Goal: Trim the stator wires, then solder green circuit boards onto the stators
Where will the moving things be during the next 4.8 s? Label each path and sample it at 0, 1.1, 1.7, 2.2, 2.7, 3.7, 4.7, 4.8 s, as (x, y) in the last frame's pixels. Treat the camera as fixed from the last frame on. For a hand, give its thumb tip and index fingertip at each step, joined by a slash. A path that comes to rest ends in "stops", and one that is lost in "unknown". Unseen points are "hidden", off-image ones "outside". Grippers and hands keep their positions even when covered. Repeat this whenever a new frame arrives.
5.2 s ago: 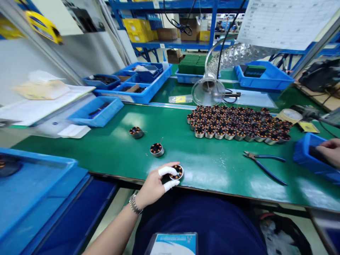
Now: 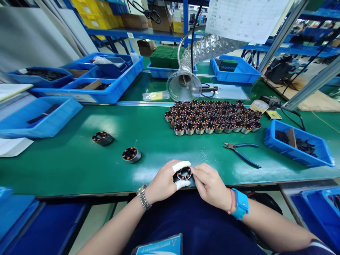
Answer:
copper-wound stator: (184, 174) (190, 169) (191, 169) (192, 171) (192, 170) stops
blue-handled wire cutters: (239, 151) (239, 151) (239, 151) (239, 151) (239, 151) (238, 150) (213, 156) (212, 156)
left hand: (189, 182)/(191, 166) (168, 153)/(166, 150) (158, 146)/(156, 145) (181, 165)/(180, 166) (194, 178)/(189, 158) (188, 164)/(184, 164) (198, 154)/(198, 155) (198, 154)/(198, 155)
right hand: (196, 177)/(187, 172) (185, 179)/(189, 167) (185, 177)/(192, 169) (188, 179)/(191, 168) (214, 167)/(218, 150) (238, 157)/(238, 147) (215, 165)/(216, 150) (215, 164)/(215, 149)

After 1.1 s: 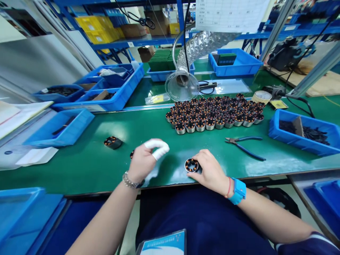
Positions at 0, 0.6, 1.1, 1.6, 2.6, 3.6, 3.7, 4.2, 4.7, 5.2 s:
blue-handled wire cutters: (241, 145) (241, 145) (241, 145) (241, 145) (240, 144) (214, 152) (213, 152) (212, 152) (218, 152) (207, 155)
left hand: (169, 151)/(168, 149) (159, 145)/(158, 145) (183, 163)/(181, 163) (197, 174)/(191, 156) (189, 161)/(186, 161) (199, 151)/(199, 151) (199, 151)/(199, 152) (199, 152)/(198, 153) (198, 158)/(193, 149) (192, 153)/(191, 154)
right hand: (188, 176)/(192, 164) (188, 174)/(195, 166) (191, 175)/(194, 165) (215, 163)/(219, 145) (240, 151)/(240, 141) (217, 160)/(217, 146) (216, 159)/(215, 145) (215, 159)/(214, 146) (221, 158)/(221, 146) (211, 162)/(209, 148)

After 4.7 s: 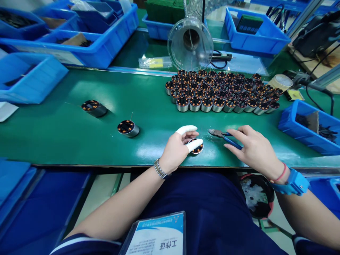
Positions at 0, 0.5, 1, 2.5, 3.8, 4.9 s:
copper-wound stator: (196, 147) (195, 146) (195, 146) (195, 147) (187, 140) hidden
blue-handled wire cutters: (225, 137) (213, 139) (211, 138) (206, 144) (237, 146) (251, 126)
left hand: (203, 141)/(197, 130) (197, 135)/(195, 135) (197, 136)/(196, 135) (193, 139)/(191, 139) (181, 148)/(196, 149) (164, 137)/(156, 121)
right hand: (227, 144)/(229, 131) (217, 147)/(217, 131) (216, 146)/(216, 132) (210, 151)/(211, 136) (238, 152)/(233, 139) (249, 134)/(254, 125)

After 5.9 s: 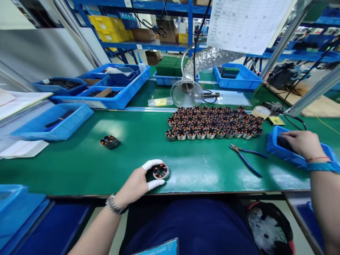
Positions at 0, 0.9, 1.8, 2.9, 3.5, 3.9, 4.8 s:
copper-wound stator: (160, 172) (193, 182) (193, 182) (193, 182) (192, 182) (193, 183) (195, 201)
left hand: (164, 179)/(162, 162) (195, 192)/(201, 170) (195, 192)/(201, 170) (195, 192)/(201, 170) (196, 192)/(199, 171) (193, 192)/(193, 173) (190, 220)/(200, 190)
right hand: (282, 134)/(282, 136) (202, 164)/(202, 166) (202, 164)/(202, 167) (202, 169)/(200, 171) (201, 172)/(198, 171) (197, 173)/(196, 176) (209, 191)/(205, 193)

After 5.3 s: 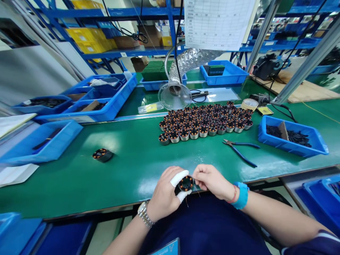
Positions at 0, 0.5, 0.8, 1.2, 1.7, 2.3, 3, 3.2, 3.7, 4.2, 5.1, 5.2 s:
copper-wound stator: (186, 183) (183, 179) (184, 177) (185, 177) (186, 176) (188, 177) stops
blue-handled wire cutters: (237, 149) (237, 149) (237, 149) (237, 149) (237, 149) (237, 149) (237, 149) (237, 149) (237, 149) (233, 146) (211, 164) (210, 164)
left hand: (188, 189)/(191, 174) (190, 188)/(191, 171) (176, 185)/(180, 172) (178, 176)/(176, 176) (177, 181)/(178, 178) (168, 178)/(168, 173) (169, 170)/(165, 164) (190, 184)/(183, 166) (189, 181)/(193, 167) (187, 181)/(189, 163) (195, 164)/(194, 164) (195, 164)/(194, 164)
right hand: (194, 176)/(196, 182) (195, 186)/(187, 178) (198, 182)/(191, 166) (186, 187)/(181, 174) (182, 187)/(185, 173) (183, 188)/(189, 173) (186, 185)/(191, 175) (192, 181)/(193, 170) (191, 165)/(190, 171) (233, 153)/(237, 139) (214, 172)/(213, 158) (214, 173)/(212, 159)

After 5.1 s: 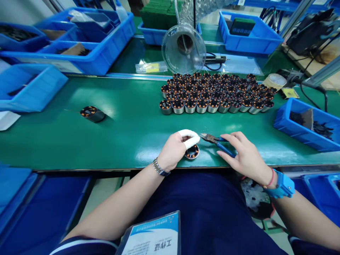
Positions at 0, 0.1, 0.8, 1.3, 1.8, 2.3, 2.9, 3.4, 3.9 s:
copper-wound stator: (192, 152) (192, 152) (192, 151) (191, 151) (191, 151) (191, 151) (191, 151) (173, 142) (176, 142)
blue-handled wire cutters: (218, 143) (217, 143) (216, 143) (211, 143) (208, 143) (221, 136) (231, 142) (238, 142) (239, 139)
left hand: (201, 140)/(199, 140) (201, 140)/(199, 140) (201, 140)/(199, 140) (192, 139)/(190, 138) (192, 140)/(191, 140) (187, 148)/(184, 141) (195, 162)/(189, 142) (169, 146)/(179, 140) (175, 146)/(175, 133)
right hand: (220, 152)/(221, 137) (220, 153)/(221, 138) (218, 153)/(219, 140) (217, 152)/(218, 137) (214, 151)/(215, 136) (226, 146)/(228, 131) (236, 151)/(238, 135) (242, 150)/(244, 136) (243, 147)/(246, 134)

